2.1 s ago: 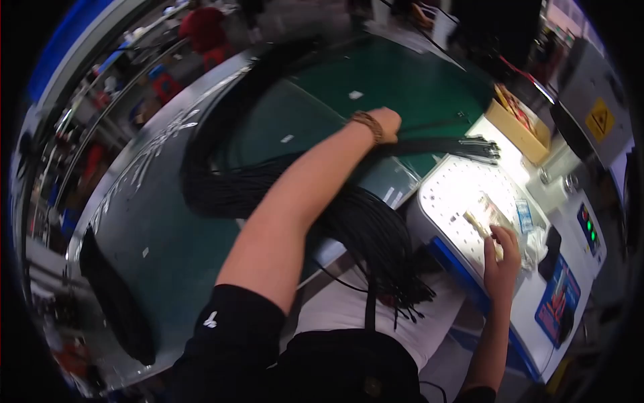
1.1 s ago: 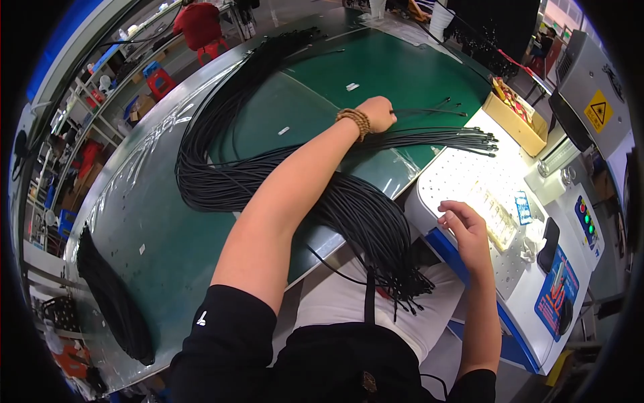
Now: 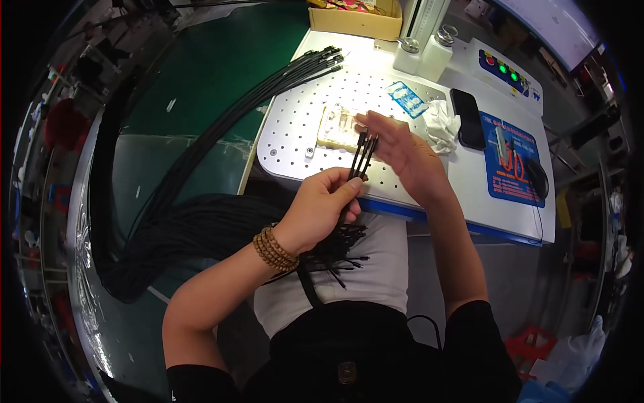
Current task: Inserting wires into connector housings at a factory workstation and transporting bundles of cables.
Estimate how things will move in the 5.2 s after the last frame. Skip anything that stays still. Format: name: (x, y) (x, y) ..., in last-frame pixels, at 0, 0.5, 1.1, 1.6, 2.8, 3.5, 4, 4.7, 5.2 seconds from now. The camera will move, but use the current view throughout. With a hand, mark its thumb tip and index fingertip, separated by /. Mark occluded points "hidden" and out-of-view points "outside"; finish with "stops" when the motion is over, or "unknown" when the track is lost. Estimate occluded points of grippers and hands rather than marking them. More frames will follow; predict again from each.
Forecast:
small bunch of black cables: (359, 164) (332, 156) (350, 141) (342, 149) (347, 152) (350, 152) (350, 151) (351, 146) (346, 150)
left hand: (359, 181)/(365, 184) (343, 161)/(346, 164) (359, 148)/(364, 152) (341, 147)/(343, 147) (341, 146)/(338, 132) (346, 139)/(349, 126) (344, 144)/(345, 131) (345, 145)/(346, 136) (346, 166)/(336, 143)
right hand: (408, 119)/(381, 107) (386, 151)/(377, 135) (375, 157)/(368, 134) (370, 155)/(361, 130) (361, 153)/(357, 131) stops

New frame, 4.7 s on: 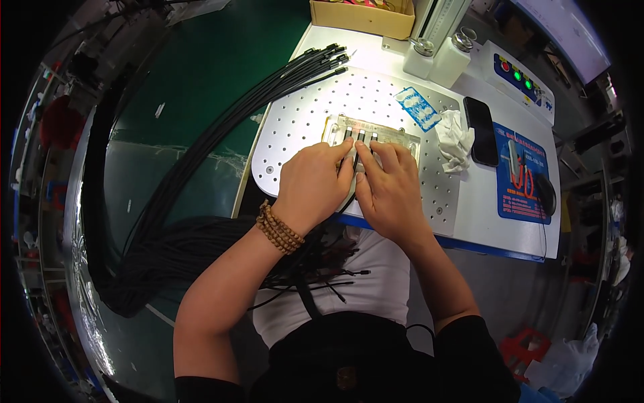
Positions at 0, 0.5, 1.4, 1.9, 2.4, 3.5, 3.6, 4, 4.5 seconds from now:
small bunch of black cables: hidden hidden (231, 123) (201, 99) (340, 209) (356, 154) (356, 155) (357, 154) (353, 159)
left hand: (349, 161)/(349, 148) (350, 186)/(338, 158) (226, 129)/(217, 124) (189, 117)/(185, 110) (308, 289)/(312, 276) (370, 163)/(369, 165) (371, 162)/(370, 164) (365, 162)/(365, 165) (355, 162)/(354, 165)
right hand: (363, 176)/(362, 145) (366, 174)/(365, 144) (394, 191)/(377, 171) (260, 149)/(251, 154) (352, 127)/(332, 134) (392, 175)/(379, 150) (390, 174)/(378, 149) (381, 173)/(371, 148) (380, 171)/(366, 142)

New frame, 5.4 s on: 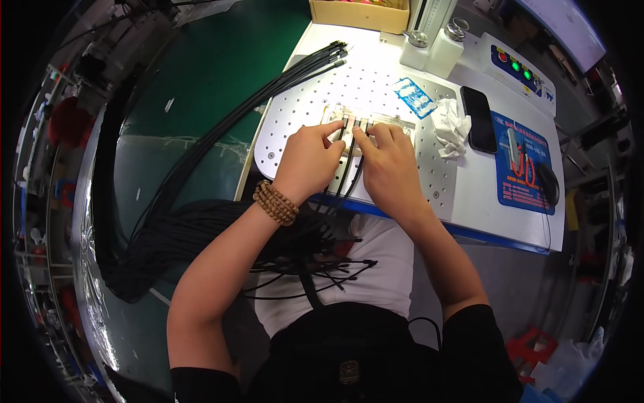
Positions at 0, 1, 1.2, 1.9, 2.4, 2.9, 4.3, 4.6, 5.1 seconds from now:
small bunch of black cables: hidden hidden hidden hidden hidden hidden (369, 172) (350, 154) (353, 144)
left hand: (343, 144)/(341, 126) (344, 144)/(344, 130) (345, 145)/(343, 130) (356, 159)/(344, 130) (357, 175)/(344, 129) (326, 185)/(327, 159) (370, 188)/(380, 191) (359, 165)/(361, 166) (366, 150)/(368, 151)

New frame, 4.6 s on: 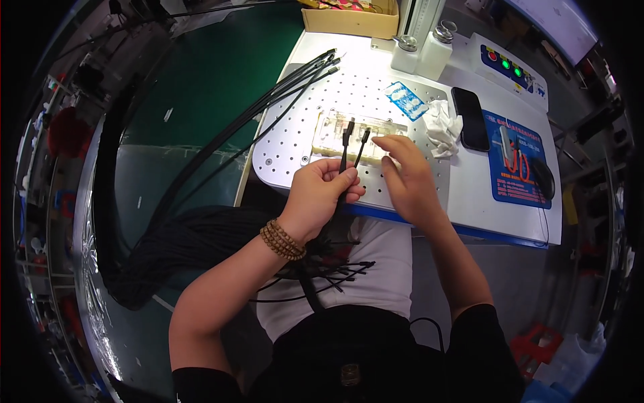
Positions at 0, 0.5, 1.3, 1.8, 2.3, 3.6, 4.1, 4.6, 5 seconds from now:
small bunch of black cables: (345, 159) (347, 149) (344, 144) (342, 156) (343, 166) (347, 163) (348, 160) (349, 152) (350, 142)
left hand: (353, 169)/(356, 170) (360, 154)/(362, 156) (347, 157)/(346, 158) (351, 149)/(338, 149) (336, 150)/(332, 141) (339, 151)/(340, 132) (340, 151)/(340, 133) (345, 157)/(338, 139) (354, 177)/(346, 142)
right hand: (389, 158)/(378, 139) (375, 164)/(365, 141) (372, 163)/(361, 138) (366, 162)/(350, 136) stops

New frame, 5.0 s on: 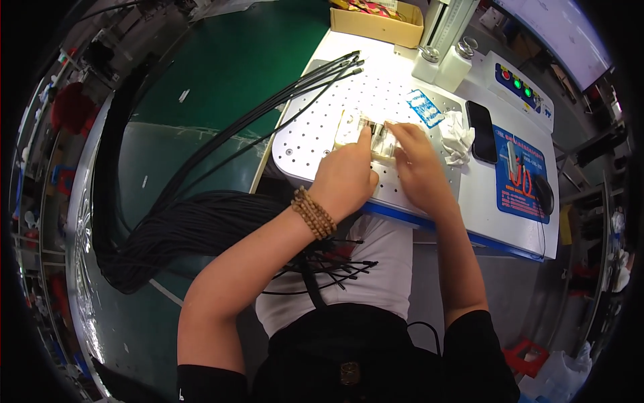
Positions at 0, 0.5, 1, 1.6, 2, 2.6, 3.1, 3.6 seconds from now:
small bunch of black cables: hidden hidden (310, 98) (364, 181) (372, 166) (366, 144) (363, 147) (359, 164)
left hand: (372, 175)/(367, 141) (300, 112)/(284, 104) (292, 112)/(290, 110) (366, 216)/(370, 217) (373, 177)/(376, 182) (378, 151)/(380, 154) (367, 152)/(360, 153) (352, 139)/(344, 133)
right hand: (406, 152)/(391, 127) (440, 160)/(432, 141) (369, 165)/(363, 151) (377, 127)/(360, 119) (433, 128)/(415, 113) (392, 165)/(381, 141) (391, 163)/(378, 139) (383, 161)/(372, 136)

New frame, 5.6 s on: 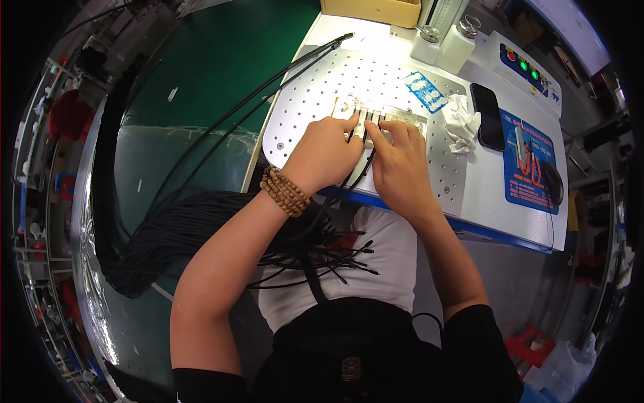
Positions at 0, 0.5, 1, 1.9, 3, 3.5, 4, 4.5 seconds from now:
small bunch of black cables: (272, 87) (272, 87) (272, 87) (277, 96) (380, 167) (369, 133) (374, 125) (357, 144)
left hand: (356, 138)/(355, 124) (357, 138)/(355, 124) (365, 150)/(356, 117) (261, 113)/(253, 104) (375, 178)/(384, 189) (372, 145)/(374, 149) (370, 138)/(372, 144) (351, 148)/(350, 146)
right hand: (384, 154)/(371, 124) (383, 155)/(371, 125) (383, 155)/(371, 124) (381, 182)/(371, 164) (407, 99)/(375, 89) (404, 141)/(392, 122) (392, 151)/(382, 127) (387, 148)/(380, 122)

